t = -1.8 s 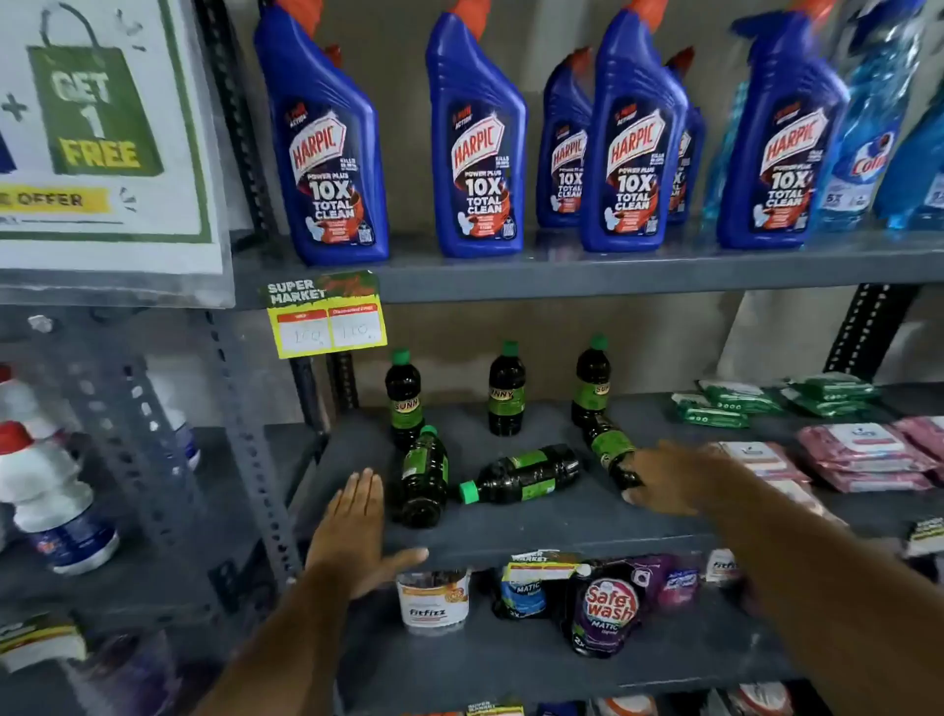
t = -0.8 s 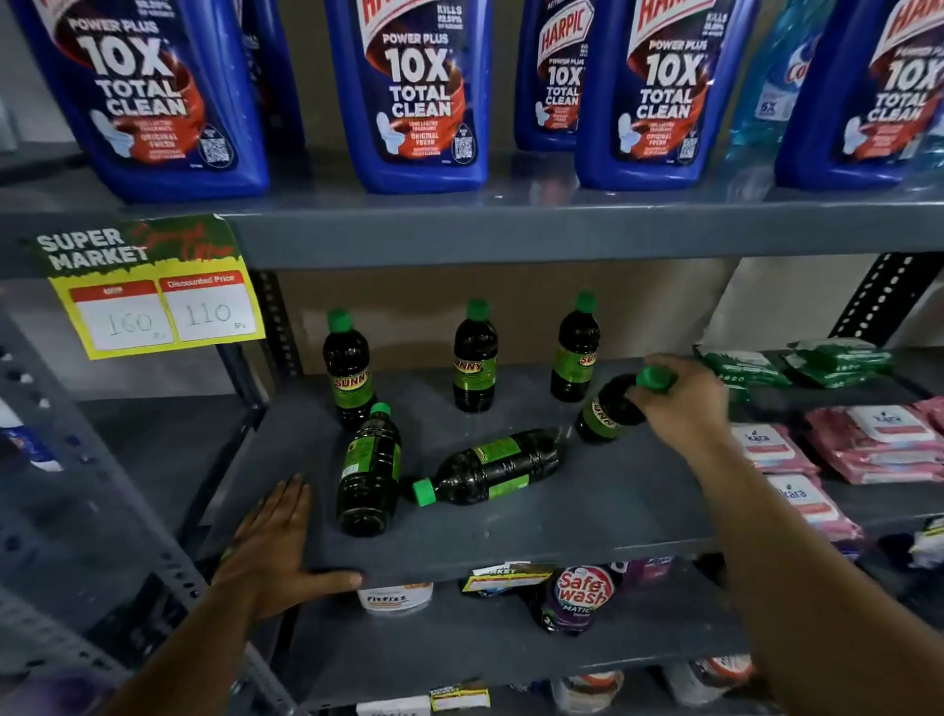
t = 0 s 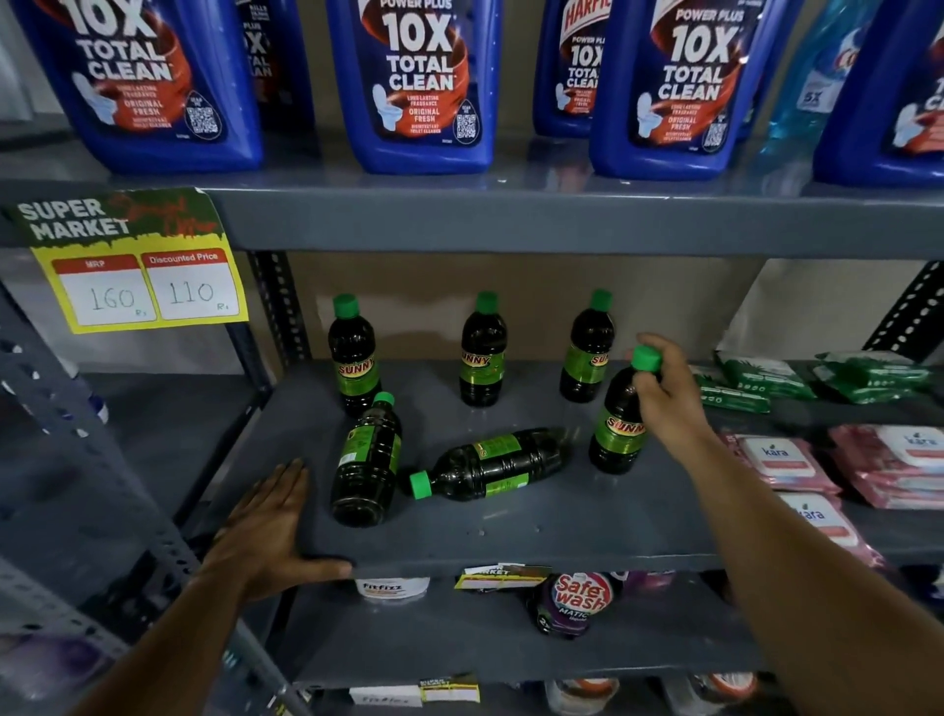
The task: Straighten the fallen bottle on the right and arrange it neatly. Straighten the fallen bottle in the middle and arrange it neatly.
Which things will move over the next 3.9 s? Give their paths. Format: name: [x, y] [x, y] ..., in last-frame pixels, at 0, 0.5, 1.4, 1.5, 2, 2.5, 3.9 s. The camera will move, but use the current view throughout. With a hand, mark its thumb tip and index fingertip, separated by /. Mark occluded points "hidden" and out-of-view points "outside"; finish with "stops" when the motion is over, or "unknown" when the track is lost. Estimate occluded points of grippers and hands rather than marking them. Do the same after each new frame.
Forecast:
dark Sunny bottle with green cap: [493, 464] [493, 464] [487, 435] [492, 420] [500, 406] stops
right hand: [638, 378]/[635, 338] [625, 383]/[648, 336] [498, 465]/[500, 408] [491, 456]/[506, 404] [474, 452]/[506, 410] [478, 450]/[511, 410] [346, 451]/[372, 450]

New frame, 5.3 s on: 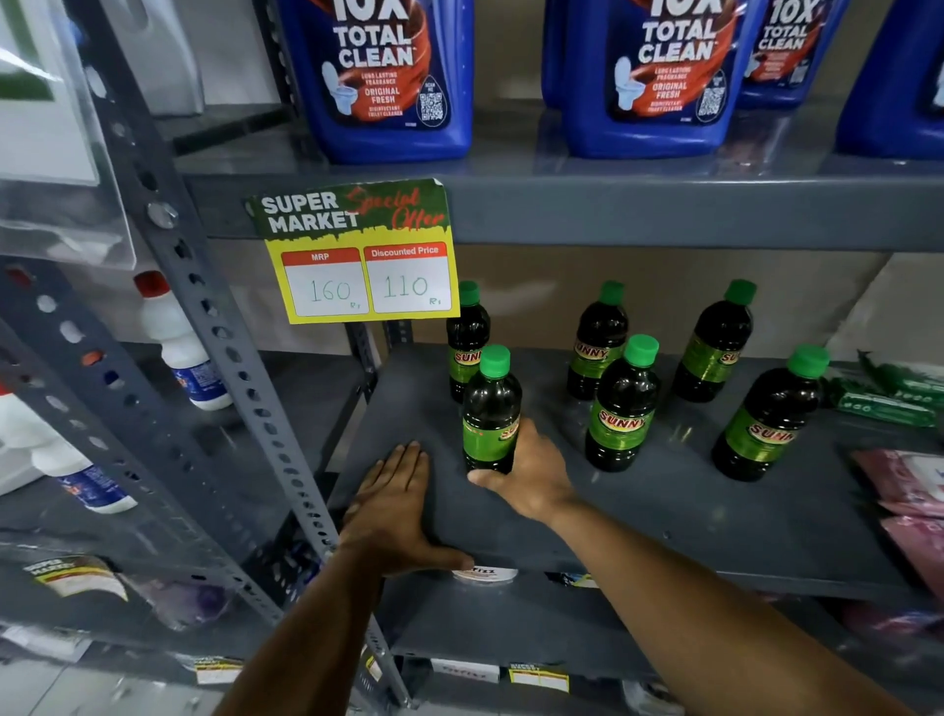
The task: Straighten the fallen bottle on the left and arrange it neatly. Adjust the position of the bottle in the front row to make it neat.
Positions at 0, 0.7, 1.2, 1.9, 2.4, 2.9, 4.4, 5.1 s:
dark Sunny bottle with green cap: [770, 418] [770, 418] [770, 418] [770, 418] [770, 418] [770, 418] [793, 484] [788, 479]
dark Sunny bottle with green cap: [622, 407] [622, 407] [622, 407] [622, 407] [625, 417] [635, 471] stops
dark Sunny bottle with green cap: [491, 416] [479, 419] [476, 438] [463, 465] stops
right hand: [466, 475]/[502, 428] [463, 474]/[495, 432] [463, 494]/[487, 449] [576, 478]/[628, 441] [598, 460]/[627, 425] [613, 525]/[637, 459] [743, 536]/[778, 492] [741, 534]/[781, 499]

